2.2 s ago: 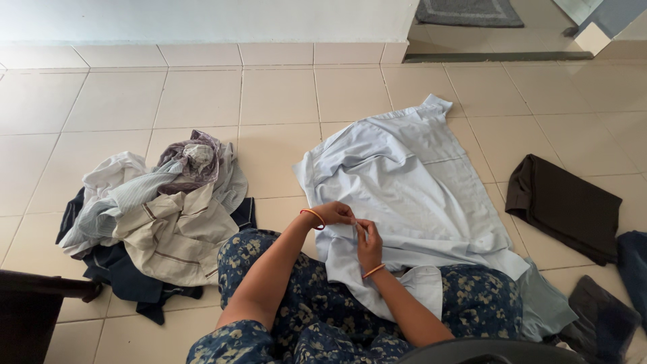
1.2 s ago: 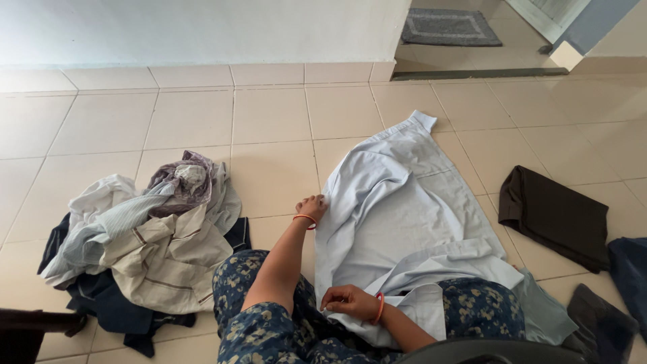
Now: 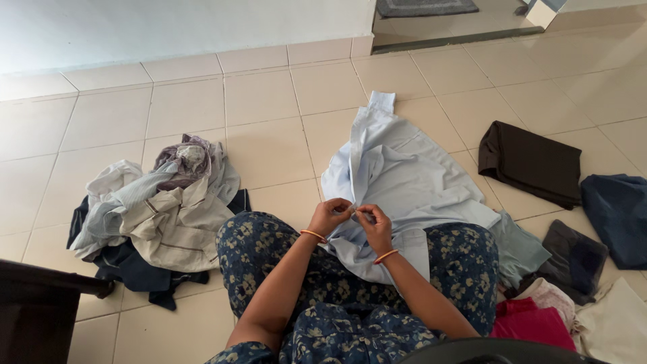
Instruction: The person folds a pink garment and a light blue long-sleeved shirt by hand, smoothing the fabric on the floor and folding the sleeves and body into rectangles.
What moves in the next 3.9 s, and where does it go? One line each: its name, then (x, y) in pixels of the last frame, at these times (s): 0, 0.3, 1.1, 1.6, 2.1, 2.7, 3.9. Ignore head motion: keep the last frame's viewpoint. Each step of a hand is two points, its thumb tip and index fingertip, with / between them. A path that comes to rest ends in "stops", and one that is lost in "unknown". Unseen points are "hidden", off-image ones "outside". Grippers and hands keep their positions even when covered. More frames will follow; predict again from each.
left hand: (351, 211)/(350, 206) (349, 211)/(351, 211) (355, 215)/(356, 210) (354, 218)/(356, 215) (352, 215)/(354, 214) (351, 220)/(352, 216) (351, 221)/(350, 219)

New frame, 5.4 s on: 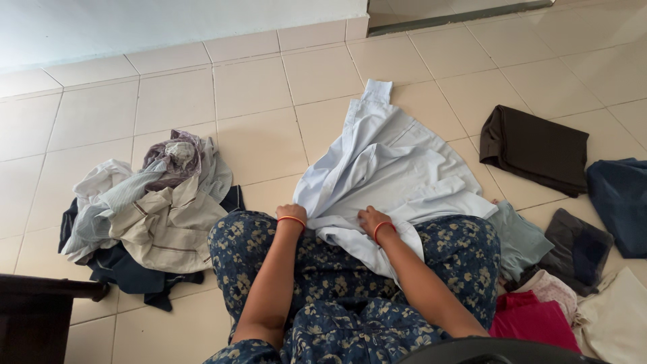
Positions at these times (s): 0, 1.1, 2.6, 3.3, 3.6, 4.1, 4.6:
left hand: (300, 213)/(299, 214) (321, 223)/(319, 222) (360, 188)/(357, 184) (362, 197)/(360, 192) (361, 199)/(359, 196) (361, 201)/(358, 196) (361, 213)/(362, 209)
right hand: (361, 223)/(359, 219) (366, 202)/(368, 200) (366, 198)/(367, 195) (366, 197)/(374, 195) (365, 199)/(374, 196) (363, 203)/(370, 195) (360, 217)/(358, 195)

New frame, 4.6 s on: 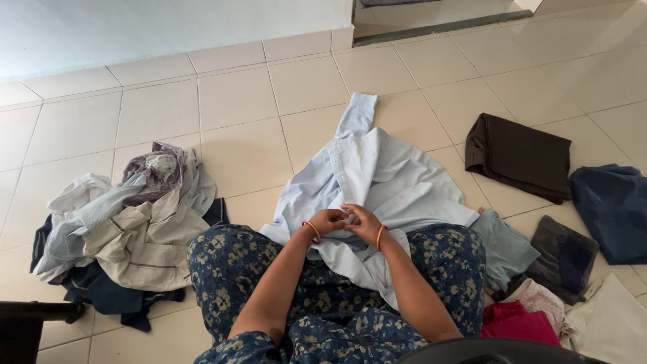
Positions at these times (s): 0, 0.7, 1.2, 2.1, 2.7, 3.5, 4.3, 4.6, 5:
light blue long-sleeved shirt: (370, 194) (370, 194) (369, 195) (369, 206) (373, 206) (348, 210) (338, 213) stops
left hand: (347, 225)/(347, 221) (347, 220)/(344, 218) (345, 213)/(348, 212) (342, 251)/(343, 248) (354, 182)/(347, 183) (315, 189)/(315, 187) (350, 214)/(349, 206) (351, 213)/(353, 208) (352, 216)/(353, 211)
right hand: (345, 229)/(342, 207) (351, 216)/(353, 213) (349, 218)/(350, 214) (398, 194)/(398, 190) (397, 198)/(397, 195) (372, 199)/(372, 197) (352, 217)/(358, 212) stops

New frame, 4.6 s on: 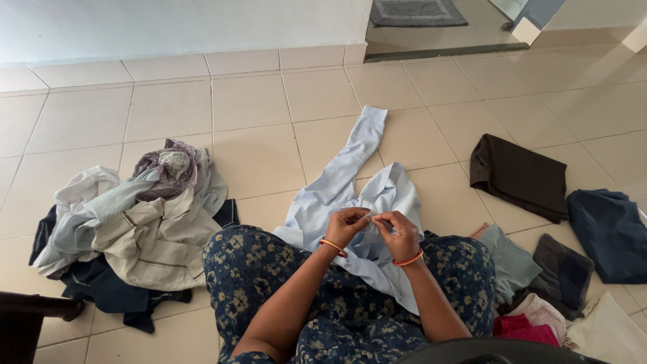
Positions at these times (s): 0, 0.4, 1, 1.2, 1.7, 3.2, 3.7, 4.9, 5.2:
light blue long-sleeved shirt: (356, 215) (356, 215) (356, 214) (356, 212) (356, 213) (358, 224) (355, 226) (401, 226) (408, 231)
left hand: (368, 219)/(369, 214) (369, 222)/(369, 217) (368, 240)/(371, 234) (366, 231)/(367, 228) (365, 224)/(365, 222) (382, 263)/(385, 263) (389, 298)/(392, 299) (376, 244)/(381, 240) (358, 210)/(363, 206)
right hand: (375, 220)/(377, 217) (376, 223)/(379, 221) (370, 247)/(362, 222) (370, 234)/(373, 223) (374, 226)/(376, 220) (403, 215)/(403, 219) (371, 218)/(380, 204) (507, 210)/(504, 201) (528, 214)/(530, 205)

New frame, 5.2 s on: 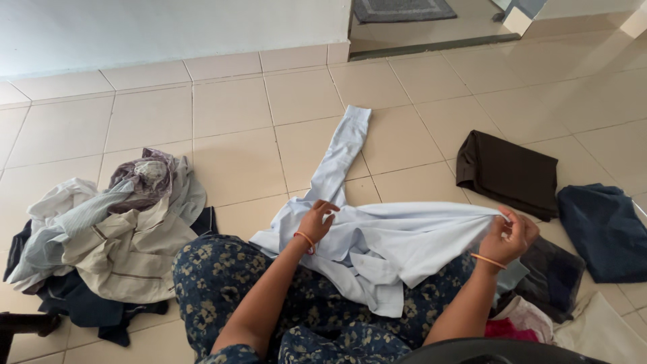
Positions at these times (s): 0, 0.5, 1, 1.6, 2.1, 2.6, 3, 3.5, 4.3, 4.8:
light blue long-sleeved shirt: (382, 238) (398, 242) (354, 212) (332, 156) outside (313, 147) (310, 157) (320, 187) (318, 181) (312, 180)
left hand: (334, 217)/(339, 212) (332, 213)/(337, 196) (231, 160)/(231, 148) (212, 85)/(213, 76) (178, 27)/outside (257, 215)/(260, 197) (255, 226)/(258, 212) (269, 244)/(265, 239) (266, 204)/(265, 186) (285, 216)/(290, 189)
right hand: (502, 217)/(503, 208) (554, 239)/(565, 239) (517, 228)/(523, 225) (489, 83)/(485, 97) (504, 35)/(501, 37) (417, 170)/(416, 169) (419, 191)/(419, 190) (435, 217)/(435, 215) (405, 182)/(406, 184) (389, 143)/(395, 145)

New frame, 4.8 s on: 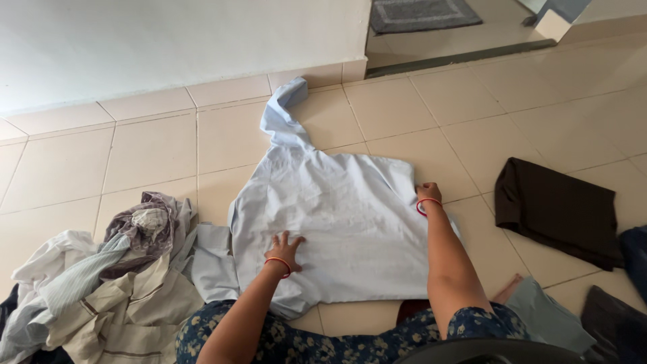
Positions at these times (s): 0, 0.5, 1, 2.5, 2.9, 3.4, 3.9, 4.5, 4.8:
light blue long-sleeved shirt: (329, 227) (326, 228) (326, 229) (334, 225) (329, 223) (337, 219) (341, 224) stops
left hand: (298, 273)/(303, 240) (299, 275)/(302, 240) (301, 275)/(304, 240) (302, 274)/(304, 238) (299, 273)/(302, 238) (302, 266)/(301, 233) (308, 271)/(308, 246) (309, 311)/(311, 285) (305, 308)/(308, 283)
right hand: (416, 180)/(424, 181) (380, 214)/(381, 212) (414, 175)/(415, 174) (431, 149)/(432, 134) (408, 165)/(416, 147) (431, 192)/(443, 183) (461, 258)/(470, 267) (463, 247)/(468, 248) (468, 250)/(474, 249)

